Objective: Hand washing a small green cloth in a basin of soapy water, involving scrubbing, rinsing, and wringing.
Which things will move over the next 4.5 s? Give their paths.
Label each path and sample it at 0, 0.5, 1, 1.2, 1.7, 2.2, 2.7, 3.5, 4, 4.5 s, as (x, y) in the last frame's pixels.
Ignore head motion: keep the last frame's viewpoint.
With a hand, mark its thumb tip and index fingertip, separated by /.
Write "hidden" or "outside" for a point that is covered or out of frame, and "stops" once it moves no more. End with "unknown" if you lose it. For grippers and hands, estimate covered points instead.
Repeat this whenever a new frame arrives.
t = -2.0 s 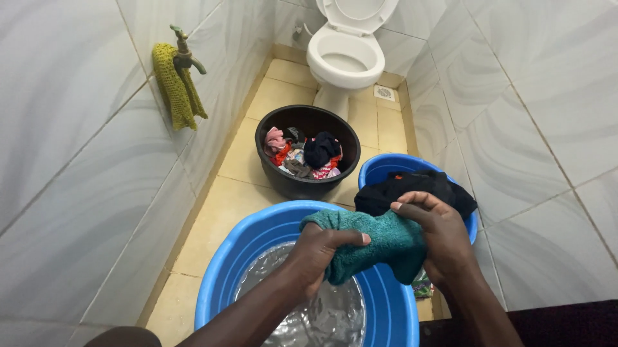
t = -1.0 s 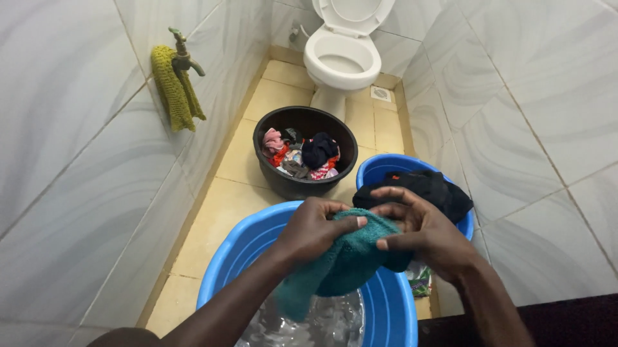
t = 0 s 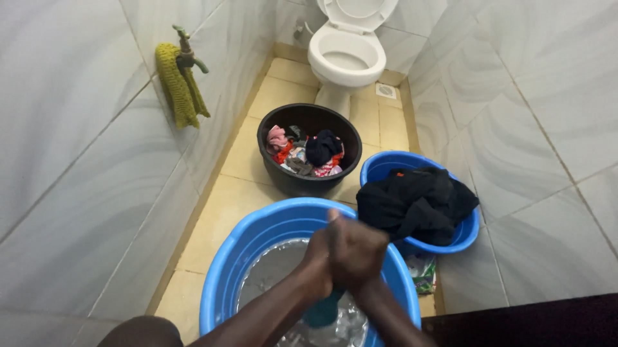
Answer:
small teal-green cloth: (323, 307) (358, 242) (365, 244) (364, 255) (332, 307) (330, 299) (342, 262) (373, 247) (365, 237) (375, 235)
left hand: (332, 227)/(339, 237) (362, 188)/(367, 212) (378, 216)/(371, 232) (364, 202)/(374, 222) (335, 228)/(337, 237) (342, 220)/(349, 227) (351, 211)/(359, 228) (378, 224)/(376, 230) (372, 222)/(367, 229) (377, 210)/(368, 214)
right hand: (333, 217)/(341, 248) (368, 215)/(374, 236) (389, 179)/(384, 201) (363, 194)/(366, 218) (334, 209)/(342, 243) (359, 190)/(370, 229) (357, 181)/(368, 221) (385, 193)/(380, 202) (381, 207)/(383, 219) (397, 179)/(398, 195)

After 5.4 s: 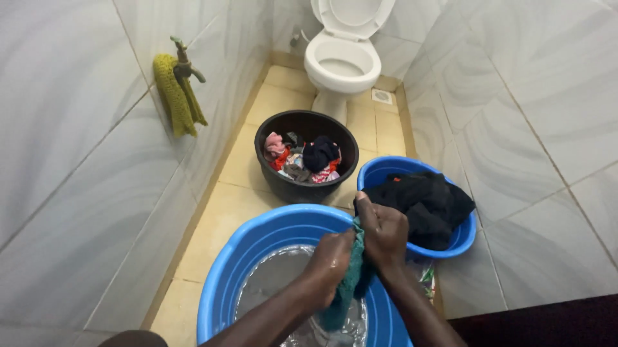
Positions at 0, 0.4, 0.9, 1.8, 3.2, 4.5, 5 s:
small teal-green cloth: (351, 275) (350, 244) (369, 218) (348, 258) (341, 263) (342, 262) (347, 240)
left hand: (359, 225)/(364, 240) (367, 208)/(363, 215) (345, 181)/(349, 189) (352, 215)/(357, 229) (343, 210)/(341, 232) (349, 217)/(353, 227) (357, 197)/(348, 231)
right hand: (362, 190)/(376, 225) (360, 211)/(361, 226) (394, 213)/(403, 191) (357, 196)/(353, 223) (340, 233)/(334, 243) (351, 189)/(356, 211) (363, 193)/(362, 215)

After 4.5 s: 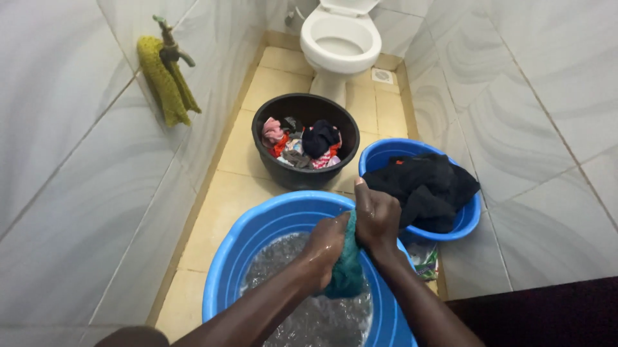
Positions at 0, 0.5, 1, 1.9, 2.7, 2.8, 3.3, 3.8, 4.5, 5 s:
small teal-green cloth: (348, 262) (353, 241) (360, 226) (351, 261) (347, 244) (332, 250) (342, 257) (355, 249) (332, 256) (340, 250)
left hand: (353, 215)/(358, 226) (361, 196)/(353, 230) (350, 192)/(354, 204) (349, 204)/(361, 219) (352, 215)/(354, 200) (351, 221)/(355, 200) (339, 224)/(347, 234) (349, 202)/(360, 211) (346, 215)/(352, 216) (352, 224)/(349, 217)
right hand: (355, 186)/(361, 209) (369, 192)/(368, 214) (370, 176)/(373, 192) (343, 189)/(368, 216) (342, 197)/(360, 220) (313, 218)/(334, 246) (344, 200)/(351, 223) (348, 215)/(366, 219) (307, 224)/(334, 253) (332, 218)/(338, 246)

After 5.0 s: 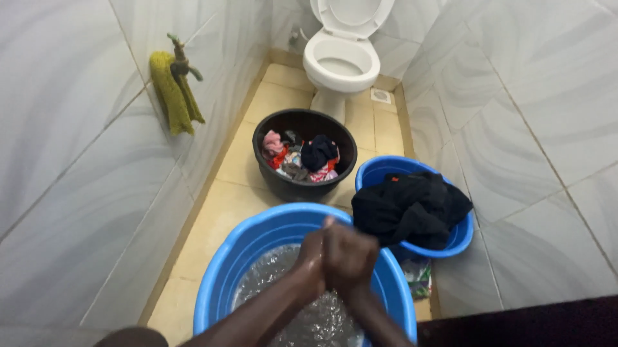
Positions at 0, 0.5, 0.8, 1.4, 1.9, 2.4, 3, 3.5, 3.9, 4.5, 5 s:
small teal-green cloth: (338, 254) (346, 248) (370, 233) (363, 229) (347, 253) (332, 266) (377, 236) (334, 267) (365, 221) (348, 252) (332, 292)
left hand: (350, 231)/(348, 224) (352, 199)/(351, 218) (368, 218)/(356, 234) (348, 200)/(354, 204) (348, 217)/(347, 229) (333, 194)/(326, 217) (373, 243)/(354, 242) (343, 223)/(355, 216) (335, 221)/(343, 232) (352, 200)/(354, 220) (335, 227)/(339, 236)
right hand: (332, 224)/(336, 251) (339, 230)/(348, 252) (408, 187)/(392, 201) (372, 209)/(375, 201) (324, 231)/(327, 241) (325, 236)/(352, 245) (406, 209)/(418, 205) (317, 231)/(325, 254) (342, 195)/(353, 227) (362, 210)/(356, 232) (335, 205)/(345, 239)

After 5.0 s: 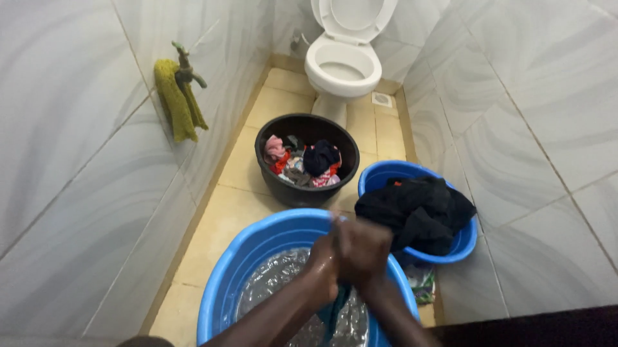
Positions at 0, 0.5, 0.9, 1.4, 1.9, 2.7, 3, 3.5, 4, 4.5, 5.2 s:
small teal-green cloth: (335, 304) (352, 261) (358, 269) (334, 257) (322, 294) (368, 248) (376, 236) (340, 256) (321, 298) (336, 262) (372, 230)
left hand: (337, 237)/(341, 246) (354, 234)/(363, 248) (379, 239)/(346, 254) (343, 218)/(351, 229) (338, 223)/(352, 229) (362, 229)/(335, 248) (350, 224)/(336, 237) (341, 195)/(354, 203) (339, 217)/(343, 224) (340, 205)/(347, 223) (360, 204)/(365, 212)
right hand: (338, 217)/(348, 251) (359, 196)/(379, 234) (401, 198)/(394, 221) (320, 231)/(335, 255) (333, 219)/(339, 243) (388, 197)/(390, 221) (408, 188)/(407, 208) (339, 202)/(345, 218) (325, 212)/(331, 239) (339, 212)/(352, 239) (384, 189)/(382, 207)

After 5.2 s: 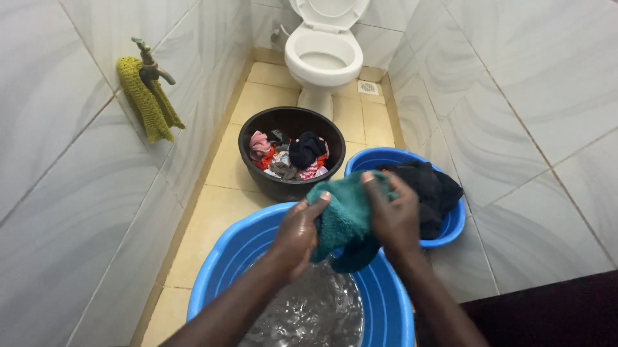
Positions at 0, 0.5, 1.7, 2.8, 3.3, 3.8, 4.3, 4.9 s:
small teal-green cloth: (348, 218) (315, 302) (347, 235) (317, 244) (318, 238) (309, 224) (308, 302) (310, 301)
left hand: (335, 192)/(341, 200) (325, 228)/(328, 238) (348, 220)/(341, 233) (298, 203)/(298, 221) (288, 210)/(295, 219) (277, 227)/(295, 233) (305, 221)/(315, 239) (284, 221)/(316, 249)
right hand: (356, 175)/(356, 194) (313, 219)/(321, 245) (366, 167)/(365, 194) (291, 219)/(316, 251) (296, 214)/(322, 244) (329, 191)/(334, 220) (315, 216)/(321, 230) (316, 216)/(326, 243)

